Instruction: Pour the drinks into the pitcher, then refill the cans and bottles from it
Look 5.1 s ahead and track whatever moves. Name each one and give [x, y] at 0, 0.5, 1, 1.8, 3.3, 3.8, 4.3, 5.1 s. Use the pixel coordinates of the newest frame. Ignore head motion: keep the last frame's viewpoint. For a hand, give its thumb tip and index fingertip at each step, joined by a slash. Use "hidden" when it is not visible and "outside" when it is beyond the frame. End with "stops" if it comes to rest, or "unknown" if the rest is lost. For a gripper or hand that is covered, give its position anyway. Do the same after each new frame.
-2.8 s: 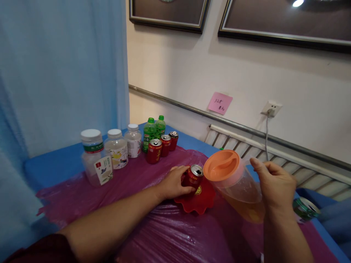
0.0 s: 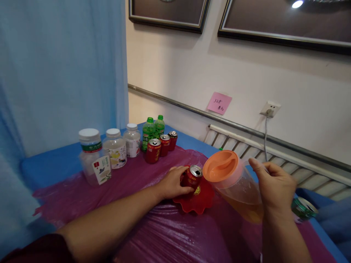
clear pitcher with orange lid: [235, 185] [235, 185] [234, 185] [234, 185] [234, 185] [234, 186] [232, 184] [234, 175]
right hand: [251, 159]/[256, 172] [250, 159]/[256, 172] [250, 159]/[255, 172] [250, 159]/[256, 172] [247, 159]/[253, 170] [247, 159]/[252, 171] [246, 159]/[250, 171] [265, 164]/[257, 174]

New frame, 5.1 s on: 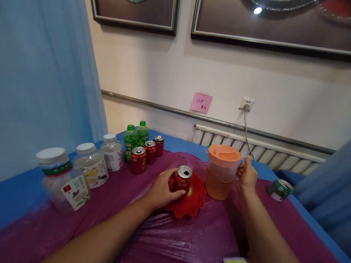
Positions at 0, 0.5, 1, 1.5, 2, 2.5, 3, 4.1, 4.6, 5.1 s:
red drink can with gold lettering: [183, 180] [182, 180] [182, 181] [181, 176] [231, 185] [303, 204] [293, 200] [297, 207] stops
red drink can with gold lettering: [138, 160] [138, 160] [138, 160] [138, 160] [138, 160] [138, 160] [138, 160] [134, 162] [173, 159] [191, 179]
left hand: [183, 192]/[181, 170] [184, 191]/[181, 168] [185, 191]/[180, 167] [187, 186]/[183, 165] [187, 187]/[182, 163] [182, 174]/[178, 159] [180, 174]/[178, 160] [173, 180]/[179, 176] [181, 186]/[181, 184] [183, 189]/[183, 167]
right hand: [248, 157]/[242, 167] [253, 158]/[250, 162] [212, 168]/[216, 154] [179, 182]/[188, 157] [232, 189]/[245, 167] [298, 194]/[322, 196] [292, 193]/[317, 197] [126, 163]/[137, 152] [171, 163]/[177, 144] [193, 183]/[200, 159]

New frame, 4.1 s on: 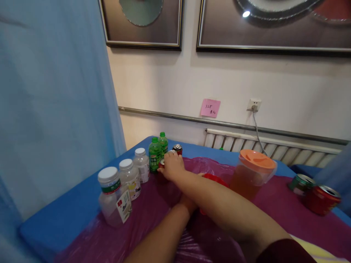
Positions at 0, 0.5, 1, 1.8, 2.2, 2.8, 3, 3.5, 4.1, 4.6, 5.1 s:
clear pitcher with orange lid: [251, 175] [251, 175] [251, 175] [251, 175] [255, 169] [264, 170] [270, 176] [267, 182] [265, 186] stops
red drink can with gold lettering: [163, 169] [210, 162] [231, 178] [219, 179] [217, 177] [218, 178] [219, 181] [220, 184] [220, 187] stops
left hand: [202, 182]/[206, 177] [213, 187]/[212, 185] [216, 189]/[212, 169] [217, 188]/[210, 174] [216, 186]/[208, 173] [218, 189]/[212, 172] [219, 193]/[213, 175] [221, 198]/[216, 180] [222, 201]/[217, 183] stops
right hand: [157, 170]/[164, 159] [206, 166]/[210, 149] [228, 182]/[233, 160] [295, 156]/[292, 156] [277, 157]/[267, 165] [277, 151]/[276, 162] [277, 152]/[278, 163] [271, 157]/[277, 166] [268, 161]/[274, 169] stops

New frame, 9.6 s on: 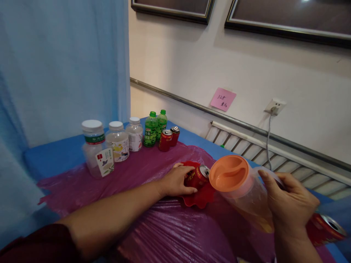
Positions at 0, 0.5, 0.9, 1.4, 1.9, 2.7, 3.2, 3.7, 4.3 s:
clear pitcher with orange lid: [242, 192] [242, 192] [242, 192] [242, 192] [242, 192] [242, 192] [242, 192] [242, 192] [241, 182]
right hand: [261, 170]/[267, 179] [261, 170]/[266, 179] [261, 170]/[266, 179] [262, 170]/[266, 179] [261, 170]/[266, 179] [261, 170]/[265, 179] [261, 171]/[266, 180] [262, 170]/[266, 180] [275, 168]/[271, 181]

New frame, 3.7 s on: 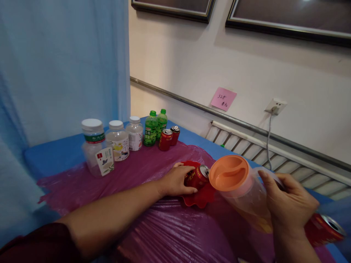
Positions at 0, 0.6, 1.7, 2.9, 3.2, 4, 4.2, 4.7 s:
clear pitcher with orange lid: [242, 192] [240, 182] [244, 190] [244, 192] [244, 192] [238, 176] [240, 176] [242, 176]
left hand: [198, 194]/[200, 175] [198, 188]/[198, 169] [198, 197]/[200, 176] [198, 198]/[200, 177] [198, 197]/[200, 176] [197, 188]/[199, 168] [197, 185]/[198, 164] [195, 183]/[195, 162]
right hand: [262, 170]/[266, 179] [275, 168]/[271, 181] [265, 172]/[271, 181] [264, 174]/[270, 183] [265, 173]/[269, 182] [276, 170]/[267, 179] [279, 171]/[269, 177] [285, 171]/[289, 173]

